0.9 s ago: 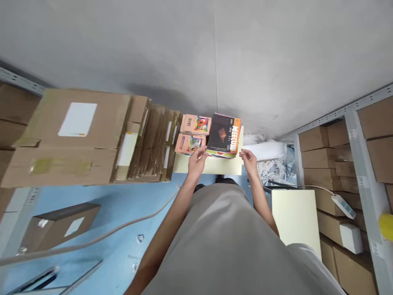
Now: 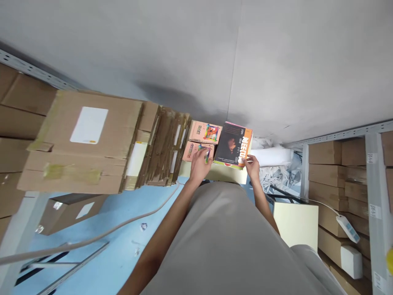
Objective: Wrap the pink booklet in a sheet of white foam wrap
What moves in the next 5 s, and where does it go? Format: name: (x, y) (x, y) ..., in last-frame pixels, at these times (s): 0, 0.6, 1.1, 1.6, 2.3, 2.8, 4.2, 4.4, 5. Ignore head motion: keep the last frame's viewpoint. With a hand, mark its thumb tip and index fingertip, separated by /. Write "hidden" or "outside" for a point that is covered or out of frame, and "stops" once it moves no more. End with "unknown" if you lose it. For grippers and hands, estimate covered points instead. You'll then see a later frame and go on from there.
pink booklet: (198, 152) (198, 156) (229, 212) (296, 257) outside outside outside outside outside
left hand: (210, 159)/(210, 149) (200, 171)/(206, 162) (227, 210)/(231, 202) (290, 248)/(288, 242) (333, 289)/(323, 273) outside/(327, 280) outside outside/(319, 276) outside
right hand: (242, 158)/(246, 157) (222, 175)/(223, 169) (231, 218)/(234, 209) (293, 260)/(290, 252) outside outside outside outside outside

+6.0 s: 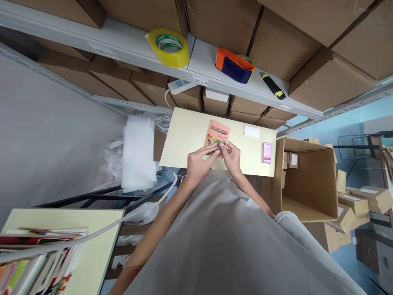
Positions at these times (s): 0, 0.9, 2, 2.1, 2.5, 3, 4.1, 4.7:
pink booklet: (217, 136) (237, 148) (201, 151) (201, 152) (213, 145) (210, 148) (220, 141) (197, 145)
left hand: (217, 150)/(218, 146) (234, 161)/(236, 163) unknown
right hand: (218, 143)/(216, 146) (228, 144)/(229, 146) (198, 169)/(196, 172) (199, 169)/(198, 171) (220, 149)/(221, 146) (223, 152)/(223, 146) (214, 144)/(208, 150) (203, 161)/(199, 162)

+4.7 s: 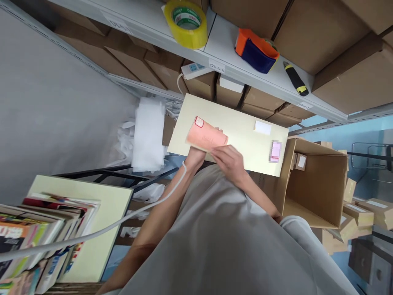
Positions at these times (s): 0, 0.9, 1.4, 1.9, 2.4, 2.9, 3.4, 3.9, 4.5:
pink booklet: (206, 136) (197, 113) stops
white foam wrap sheet: hidden hidden (110, 153) (110, 153) (109, 157) (96, 146) (113, 140) (111, 139) (86, 126)
left hand: (215, 135)/(218, 131) (186, 125)/(184, 118) (157, 146)/(156, 142) (126, 154)/(122, 154) (116, 160)/(116, 158) (111, 148)/(108, 146) (130, 142)/(128, 140) (114, 151)/(117, 153) (96, 144)/(104, 146)
right hand: (211, 154)/(207, 154) (201, 124)/(202, 119) (171, 135)/(171, 135) (131, 154)/(136, 155) (129, 168)/(132, 171) (121, 161)/(127, 164) (124, 156)/(132, 161) (116, 152)/(126, 158) (109, 131)/(119, 138)

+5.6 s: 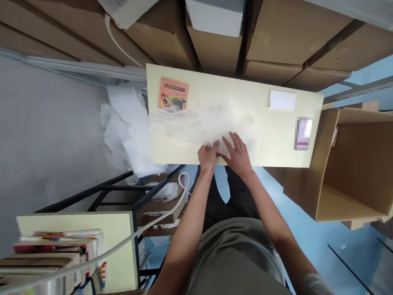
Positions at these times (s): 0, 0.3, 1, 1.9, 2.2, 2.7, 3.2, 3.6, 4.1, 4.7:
white foam wrap sheet: (212, 129) (215, 126) (237, 134) (241, 137) (242, 138) (237, 136) (237, 135) (239, 137) (245, 139) (246, 136)
left hand: (219, 137)/(214, 146) (208, 140)/(208, 150) (234, 139)/(222, 124) (228, 139)/(215, 124) (227, 139)/(215, 124) (226, 139)/(211, 126) (226, 140)/(213, 125) (226, 139)/(213, 125) (210, 137)/(204, 125) (172, 112)/(163, 107)
right hand: (225, 153)/(221, 138) (235, 141)/(231, 138) (303, 142)/(301, 141) (329, 139)/(318, 133) (340, 129)/(326, 125) unknown

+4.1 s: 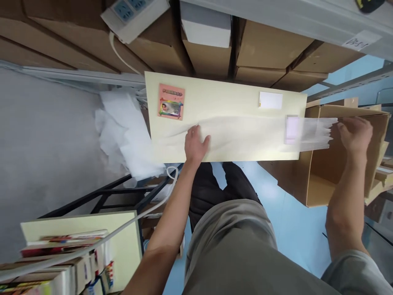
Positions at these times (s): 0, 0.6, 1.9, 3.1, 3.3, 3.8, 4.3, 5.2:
pink booklet: (171, 102) (172, 103) (204, 140) (206, 137) (205, 135) (206, 135) (208, 134) (226, 135)
white foam wrap sheet: (239, 137) (240, 134) (243, 138) (254, 133) (258, 133) (256, 133) (257, 132) (265, 133)
left hand: (207, 136)/(201, 126) (171, 115)/(162, 111) (176, 131)/(169, 130) (202, 134)/(201, 138) (213, 133)/(216, 137) (200, 141)/(194, 137) (203, 140)/(199, 138) (220, 137)/(217, 134)
right hand: (337, 122)/(336, 119) (172, 123)/(171, 115) (212, 141)/(213, 142) (214, 136)/(214, 139) (214, 136)/(214, 139) (218, 140)/(218, 138) (219, 139)/(215, 136) (234, 139)/(232, 132)

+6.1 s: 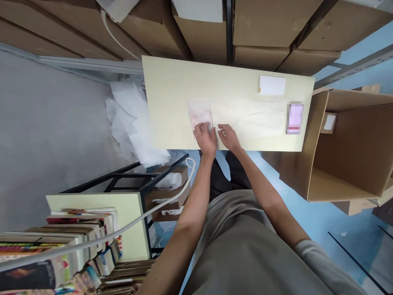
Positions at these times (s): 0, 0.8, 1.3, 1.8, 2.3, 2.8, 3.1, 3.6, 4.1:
pink booklet: (201, 121) (206, 119) (222, 118) (229, 115) (243, 118) (196, 119) (206, 118) (214, 126) (170, 90)
white foam wrap sheet: (243, 121) (241, 121) (245, 121) (249, 118) (253, 118) (206, 120) (213, 119) (216, 126) (172, 90)
left hand: (213, 128)/(210, 123) (203, 126)/(200, 122) (223, 123)/(221, 118) (229, 124)/(226, 120) (238, 126)/(236, 119) (193, 130)/(190, 124) (210, 133)/(206, 125) (207, 132)/(203, 127) (167, 111)/(161, 96)
right hand: (218, 130)/(215, 125) (215, 137)/(210, 128) (235, 130)/(231, 124) (234, 131)/(230, 126) (251, 128)/(250, 123) (203, 137)/(199, 130) (213, 131)/(211, 129) (224, 132)/(227, 133) (185, 106)/(183, 109)

